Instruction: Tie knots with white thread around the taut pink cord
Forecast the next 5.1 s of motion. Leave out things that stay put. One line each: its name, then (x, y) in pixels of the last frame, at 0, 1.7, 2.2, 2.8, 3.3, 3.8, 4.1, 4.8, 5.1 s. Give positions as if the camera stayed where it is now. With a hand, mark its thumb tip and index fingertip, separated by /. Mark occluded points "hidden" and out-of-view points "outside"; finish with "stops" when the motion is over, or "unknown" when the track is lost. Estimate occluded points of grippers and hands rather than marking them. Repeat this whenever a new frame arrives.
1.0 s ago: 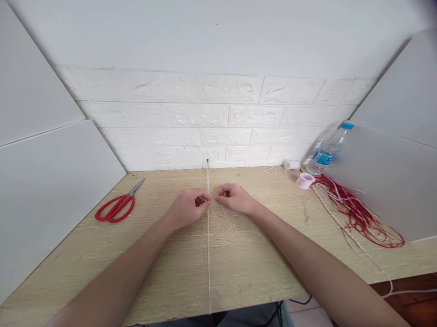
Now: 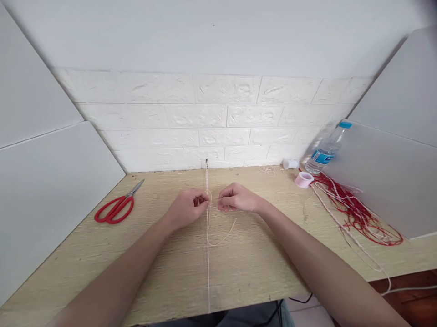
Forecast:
thin white thread: (214, 203) (210, 200) (204, 198) (205, 201) (208, 201) (208, 200) (208, 200) (208, 195) (208, 193)
left hand: (208, 203)/(209, 205) (210, 204)/(208, 205) (195, 186)/(194, 189) (184, 178)/(180, 192) (200, 194)/(201, 203) (209, 201)/(197, 211) (206, 200)/(193, 206) (199, 196)/(189, 206) (197, 189)/(196, 189)
right hand: (222, 203)/(221, 211) (210, 203)/(209, 204) (215, 201)/(215, 203) (215, 201)/(218, 205) (218, 202)/(222, 205) (213, 202)/(214, 200) (214, 203)/(216, 207) (220, 197)/(224, 201) (214, 197)/(215, 193)

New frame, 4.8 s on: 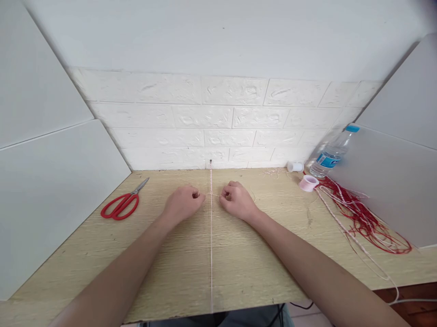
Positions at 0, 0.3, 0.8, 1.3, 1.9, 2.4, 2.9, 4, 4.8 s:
thin white thread: (212, 195) (212, 193) (211, 192) (211, 193) (211, 192) (211, 192) (212, 195) (216, 206) (216, 200)
left hand: (203, 195)/(192, 205) (201, 189)/(199, 188) (206, 195)/(204, 201) (209, 194)/(201, 204) (207, 194)/(199, 203) (206, 194)/(199, 201) (212, 196)/(203, 204) (211, 199)/(217, 192) (210, 200)/(209, 204)
right hand: (224, 197)/(227, 201) (218, 197)/(218, 193) (218, 195)/(222, 202) (216, 195)/(222, 201) (218, 193)/(224, 200) (219, 192)/(223, 199) (218, 193)/(220, 196) (218, 206)/(214, 204) (232, 196)/(235, 196)

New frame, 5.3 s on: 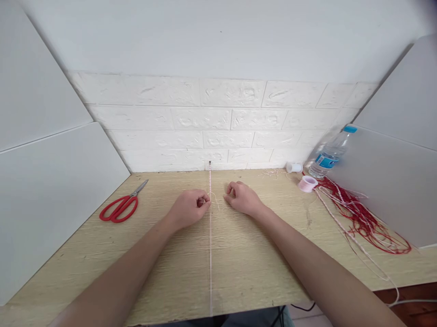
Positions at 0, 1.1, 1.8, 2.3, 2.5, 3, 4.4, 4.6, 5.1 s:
thin white thread: (216, 199) (217, 196) (215, 202) (212, 210) (212, 210) (212, 206) (212, 200) (211, 199) (206, 198)
left hand: (209, 204)/(208, 207) (209, 204)/(209, 207) (210, 204)/(208, 207) (212, 201)/(210, 205) (211, 201)/(209, 204) (209, 198)/(208, 202) (210, 204)/(209, 206) (208, 200)/(206, 201) (193, 184)/(192, 185)
right hand: (227, 196)/(230, 195) (230, 187)/(229, 182) (225, 198)/(220, 190) (214, 200)/(214, 205) (212, 201)/(215, 206) (212, 204)/(215, 208) (214, 201)/(211, 203) (216, 201)/(215, 205) (220, 203)/(220, 206)

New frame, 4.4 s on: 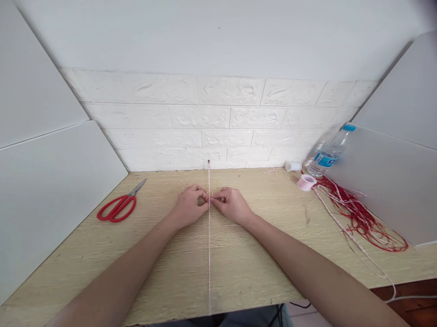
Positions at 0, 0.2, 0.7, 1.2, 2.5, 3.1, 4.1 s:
left hand: (209, 203)/(208, 205) (206, 199)/(205, 200) (192, 183)/(190, 184) (174, 175)/(171, 175) (200, 195)/(205, 192) (204, 198)/(203, 202) (202, 197)/(203, 195)
right hand: (212, 200)/(209, 202) (214, 200)/(213, 204) (218, 202)/(219, 205) (220, 201)/(222, 205) (222, 198)/(227, 203) (219, 193)/(225, 203) (215, 200)/(215, 201)

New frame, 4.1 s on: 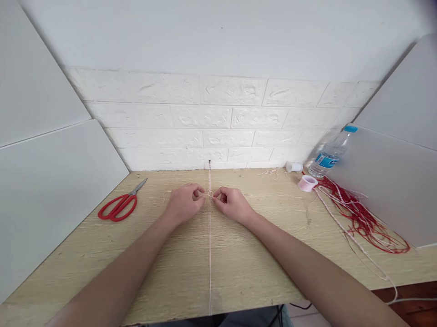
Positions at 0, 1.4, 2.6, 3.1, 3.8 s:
left hand: (203, 197)/(203, 194) (203, 197)/(199, 203) (201, 195)/(194, 203) (201, 195)/(193, 203) (203, 201)/(197, 206)
right hand: (215, 200)/(216, 201) (218, 195)/(222, 200) (220, 194)/(224, 200) (221, 194)/(226, 200) (218, 201)/(224, 206)

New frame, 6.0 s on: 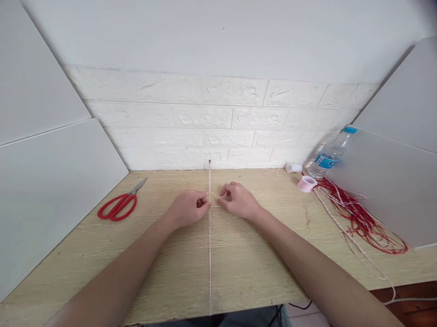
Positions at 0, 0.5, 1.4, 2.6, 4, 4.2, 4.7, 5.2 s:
thin white thread: (214, 198) (219, 208) (216, 208) (215, 211) (212, 201) (212, 201) (206, 205) (212, 205)
left hand: (210, 205)/(202, 211) (213, 207)/(205, 213) (210, 207)/(204, 213) (207, 204)/(208, 205) (213, 208)/(209, 210) (210, 206)/(208, 210) (203, 191)/(195, 200) (212, 209)/(204, 217)
right hand: (221, 200)/(224, 198) (229, 188)/(230, 193) (220, 218)/(233, 218) (219, 211)/(224, 214) (213, 203)/(211, 205) (213, 203)/(213, 206) (217, 201)/(217, 204) (218, 202)/(218, 204)

